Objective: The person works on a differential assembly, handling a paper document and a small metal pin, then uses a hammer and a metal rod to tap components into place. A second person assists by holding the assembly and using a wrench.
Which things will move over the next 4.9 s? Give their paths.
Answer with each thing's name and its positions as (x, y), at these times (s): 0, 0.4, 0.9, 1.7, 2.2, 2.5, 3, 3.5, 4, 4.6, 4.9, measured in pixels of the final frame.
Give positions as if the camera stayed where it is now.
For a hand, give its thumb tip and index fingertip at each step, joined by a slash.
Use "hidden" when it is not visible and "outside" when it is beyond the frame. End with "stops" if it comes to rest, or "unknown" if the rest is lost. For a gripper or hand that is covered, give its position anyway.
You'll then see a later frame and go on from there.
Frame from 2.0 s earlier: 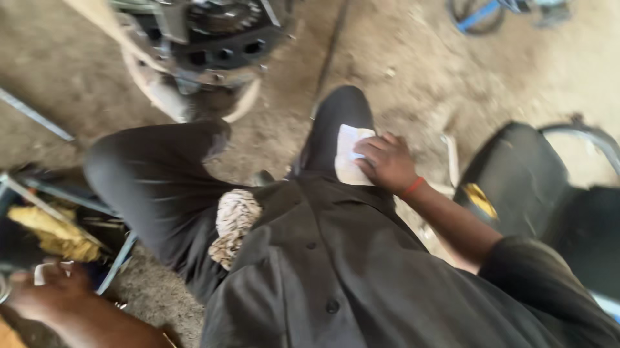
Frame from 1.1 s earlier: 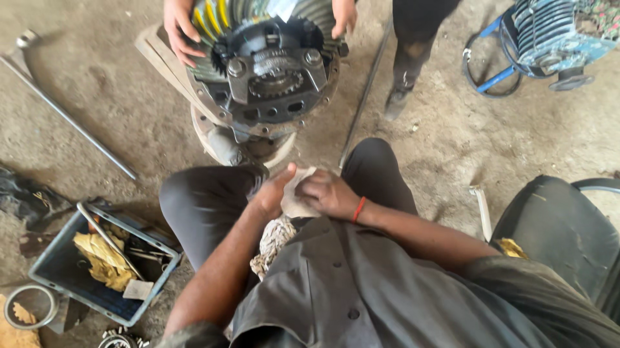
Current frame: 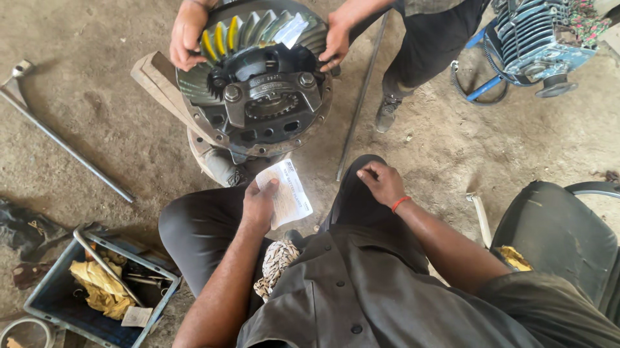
white printed paper sheet: (286, 193) (295, 189) (298, 187) (296, 189) (295, 190) (294, 191) (293, 190) (295, 189) (295, 189) (296, 190) (275, 171)
left hand: (276, 181)/(278, 175) (284, 177)/(287, 170) (286, 175)/(288, 168) (284, 177)/(286, 169) (283, 177)/(285, 170) (281, 178)/(283, 170) (282, 177)/(284, 170) (283, 176)/(285, 169) (283, 176)/(285, 169) (284, 176)/(287, 169) (253, 162)/(245, 160)

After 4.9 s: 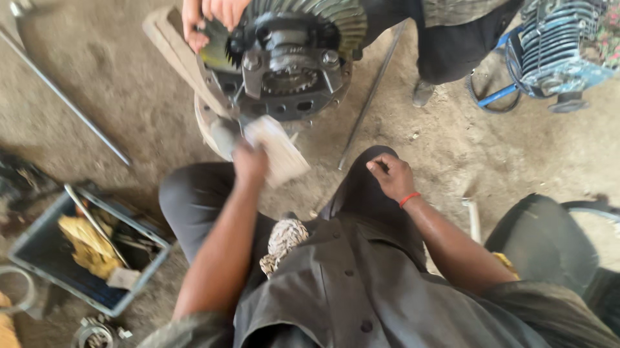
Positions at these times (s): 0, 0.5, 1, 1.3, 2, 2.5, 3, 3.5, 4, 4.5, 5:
white printed paper sheet: (278, 151) (229, 126) (227, 123) (228, 122) (226, 115) (227, 115) (226, 121) (216, 111) (309, 165) (305, 160) (284, 175)
left hand: (257, 139)/(249, 134) (224, 110)/(238, 125) (220, 115)/(233, 127) (221, 113)/(233, 124) (217, 106)/(230, 115) (218, 107)/(231, 116) (219, 113)/(233, 125) (205, 103)/(211, 108) (306, 143)/(303, 144) (310, 146)/(299, 140) (294, 156)/(283, 149)
right hand: (370, 165)/(373, 164) (393, 175)/(398, 176) (382, 166)/(382, 166) (383, 164)/(383, 165) (378, 155)/(378, 159) (377, 155)/(377, 158) (372, 161)/(372, 162) (373, 158)/(375, 159) (367, 156)/(371, 155) (363, 155)/(368, 154) (360, 158)/(364, 159)

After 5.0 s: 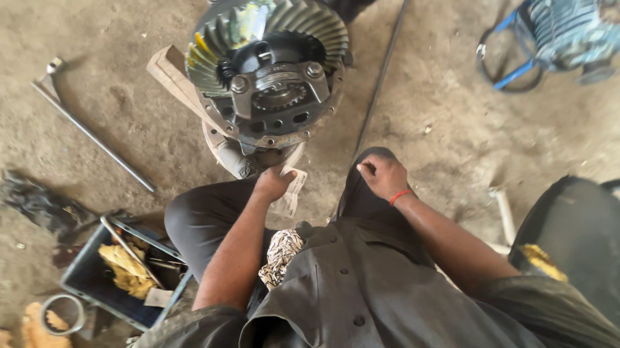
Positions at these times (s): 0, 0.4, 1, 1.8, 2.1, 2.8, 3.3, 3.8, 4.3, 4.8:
white printed paper sheet: (290, 191) (281, 200) (300, 188) (313, 176) (316, 170) (316, 169) (314, 169) (308, 170) (305, 173) (298, 178)
small yellow-stained paper slip: (255, 23) (255, 23) (255, 23) (255, 23) (255, 20) (258, 24) (257, 27) (293, 45) (354, 44) (400, 37)
left hand: (296, 172)/(287, 166) (291, 181)/(281, 175) (304, 171)/(294, 168) (316, 160)/(305, 155) (318, 156)/(311, 154) (316, 154)/(309, 149) (315, 153)/(307, 149) (311, 153)/(301, 146) (308, 156)/(298, 149) (302, 160)/(294, 156)
right hand: (359, 165)/(364, 166) (361, 168)/(365, 169) (361, 167)/(366, 167) (268, 66)/(273, 67) (248, 23)/(258, 32) (257, 27)/(260, 32) (261, 37)/(265, 43) (291, 57)/(296, 59) (384, 46)/(387, 44) (426, 49)/(431, 46)

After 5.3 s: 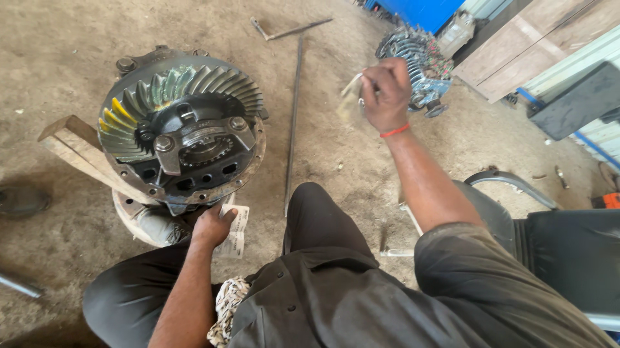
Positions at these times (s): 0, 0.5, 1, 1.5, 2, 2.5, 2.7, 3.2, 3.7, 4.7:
white printed paper sheet: (233, 230) (235, 232) (235, 231) (235, 235) (247, 226) (247, 214) (256, 214) (235, 209) (54, 96) hidden
small yellow-stained paper slip: (351, 99) (390, 81) (378, 91) hidden hidden hidden hidden hidden hidden (294, 163)
differential ring gear: (178, 90) (178, 90) (178, 90) (178, 90) (178, 90) (178, 90) (178, 90) (178, 90) (180, 97) (184, 103)
left hand: (236, 211)/(225, 205) (238, 211)/(226, 208) (238, 211)/(227, 207) (239, 220)/(227, 215) (246, 217)/(239, 212) (244, 206)/(241, 198) (253, 206)/(252, 201) (225, 197)/(223, 188) (38, 75)/(42, 90) (125, 79)/(129, 86)
right hand: (365, 76)/(367, 76) (393, 64)/(394, 54) (389, 83)/(385, 78) (377, 222)/(376, 220) (292, 195)/(290, 186) (271, 215)/(276, 212) (268, 217)/(267, 211) (236, 67)/(238, 76) (228, 53)/(223, 57) (227, 64)/(224, 66)

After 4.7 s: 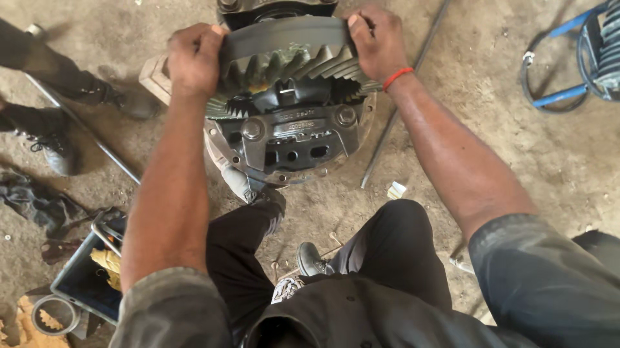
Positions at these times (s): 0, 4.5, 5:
left hand: (218, 30)/(223, 36) (207, 33)/(215, 38) (205, 41)/(217, 38)

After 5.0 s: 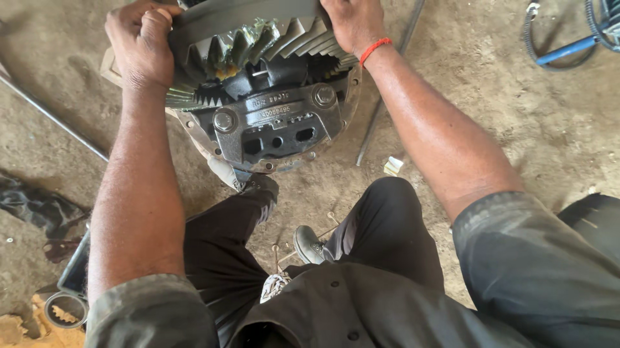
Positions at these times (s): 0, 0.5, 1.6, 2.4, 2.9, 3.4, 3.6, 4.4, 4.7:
white printed paper sheet: hidden hidden hidden (315, 172) (317, 194) stops
differential ring gear: (254, 41) (252, 36) (240, 35) stops
small metal pin: hidden hidden hidden hidden hidden (353, 43) (295, 95) (288, 121) (288, 115)
left hand: (159, 20)/(174, 15) (157, 14)/(172, 11) (145, 298)/(139, 291) (250, 178)/(278, 164) (240, 174)/(260, 166) (254, 172)/(268, 167) (255, 172)/(270, 170) (273, 176)/(283, 177) (285, 177)/(292, 178)

